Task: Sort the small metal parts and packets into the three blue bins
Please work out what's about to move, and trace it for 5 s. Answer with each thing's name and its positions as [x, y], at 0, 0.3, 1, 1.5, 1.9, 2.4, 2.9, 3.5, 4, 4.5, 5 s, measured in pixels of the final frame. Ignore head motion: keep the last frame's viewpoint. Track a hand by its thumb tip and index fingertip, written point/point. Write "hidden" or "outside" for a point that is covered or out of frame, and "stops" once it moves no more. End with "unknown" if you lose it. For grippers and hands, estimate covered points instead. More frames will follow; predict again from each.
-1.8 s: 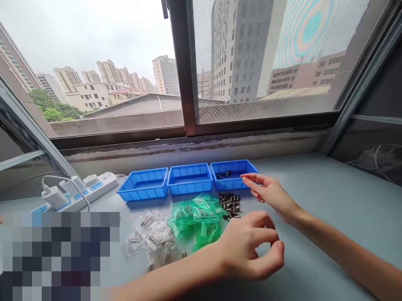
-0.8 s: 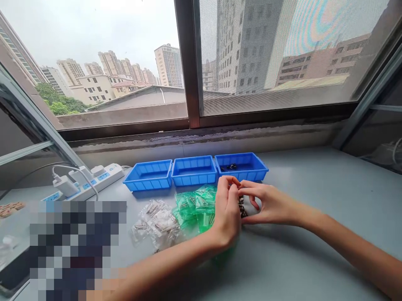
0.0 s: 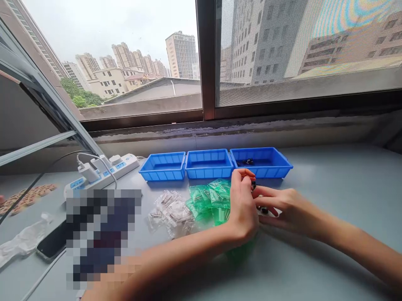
small dark metal part: hidden hidden [259, 199] [255, 179] [260, 174] [260, 175] [260, 174] [260, 174] [266, 166] hidden hidden
left hand: [245, 178]/[252, 180] [246, 180]/[253, 181] [250, 181]/[255, 186] [257, 172]/[252, 186] [260, 168]/[257, 185] [260, 175]/[265, 189] [255, 172]/[259, 184] [255, 173]/[257, 187] [251, 174]/[257, 183] stops
right hand: [254, 210]/[247, 213] [250, 215]/[241, 220] [254, 197]/[257, 202] [258, 182]/[252, 182] [262, 177]/[256, 178] [264, 177]/[258, 176] [262, 179]/[258, 177] [262, 174]/[252, 177] [262, 169]/[262, 168] [267, 212]/[255, 189] [266, 201]/[257, 191]

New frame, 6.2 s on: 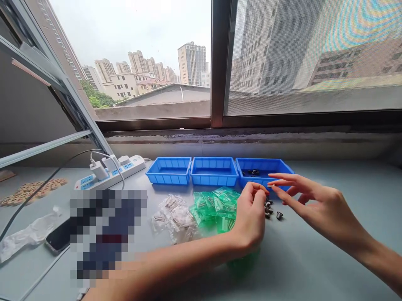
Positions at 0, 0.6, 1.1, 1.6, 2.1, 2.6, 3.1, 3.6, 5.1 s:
small dark metal part: [270, 186] [268, 189] [269, 198] [270, 196] [269, 192] [279, 175] hidden hidden hidden
small dark metal part: hidden hidden hidden hidden hidden hidden hidden [269, 206] [269, 189]
left hand: [263, 192]/[266, 197] [263, 189]/[266, 201] [265, 195]/[265, 203] [264, 196]/[267, 204] [262, 192]/[265, 200] [257, 188]/[262, 194] [257, 187]/[261, 193] [258, 192]/[264, 196] [268, 184]/[266, 195]
right hand: [273, 189]/[267, 179] [273, 197]/[266, 188] unknown

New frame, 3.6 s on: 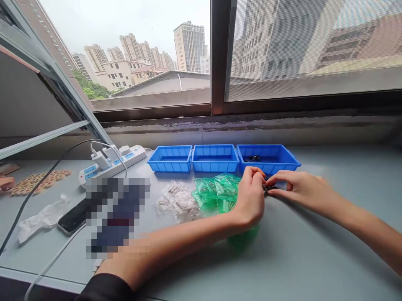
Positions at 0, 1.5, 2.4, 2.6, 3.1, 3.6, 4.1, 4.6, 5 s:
small dark metal part: [266, 189] [266, 173] [276, 160] [268, 154] hidden hidden hidden hidden hidden
left hand: [256, 176]/[261, 179] [266, 168]/[264, 179] [257, 171]/[264, 179] [257, 172]/[263, 178] [255, 171]/[260, 178] [256, 174]/[262, 179] [256, 176]/[263, 180] [256, 175]/[258, 174] [255, 172]/[259, 174]
right hand: [266, 189]/[265, 189] [264, 177]/[261, 172] [271, 161]/[271, 162] [269, 164]/[265, 161] [262, 194]/[256, 184] [259, 188]/[260, 188] [260, 187]/[262, 192] [261, 185]/[261, 190] [263, 196]/[260, 194]

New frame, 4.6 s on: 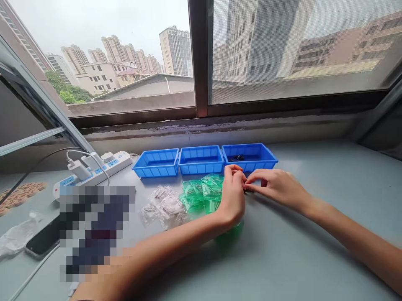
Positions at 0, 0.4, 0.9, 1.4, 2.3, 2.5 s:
small dark metal part: hidden hidden [248, 190] [248, 167] stops
left hand: [240, 175]/[242, 174] [238, 173]/[242, 174] [239, 174]/[243, 175] [243, 173]/[242, 180] [247, 167]/[245, 180] [249, 164]/[246, 176]
right hand: [245, 184]/[247, 189] [249, 194]/[246, 193] [254, 193]/[249, 194] [247, 170]/[243, 167] stops

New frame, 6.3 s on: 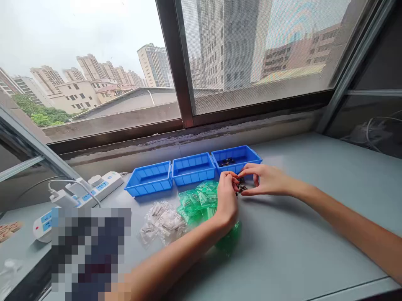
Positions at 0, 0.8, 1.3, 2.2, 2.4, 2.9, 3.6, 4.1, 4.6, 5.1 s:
small dark metal part: hidden [240, 184] [241, 165] [238, 174] [238, 175] [243, 162] hidden hidden hidden hidden
right hand: [241, 192]/[237, 182] [245, 184]/[240, 186] [240, 169]/[239, 168] [238, 177]/[236, 176] [237, 180]/[235, 179] [241, 164]/[241, 165] [241, 190]/[237, 186] [242, 187]/[238, 187] stops

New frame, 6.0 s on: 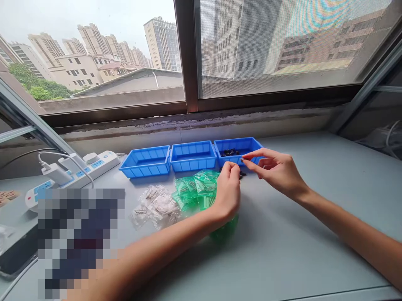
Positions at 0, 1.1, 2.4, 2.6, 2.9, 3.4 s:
small dark metal part: hidden hidden [241, 174] [240, 174] [240, 165] [241, 165]
right hand: [242, 162]/[242, 162] [237, 169]/[237, 168] [247, 174]/[239, 174] [247, 175]/[240, 175] [241, 165]/[240, 167] [238, 169]/[241, 167]

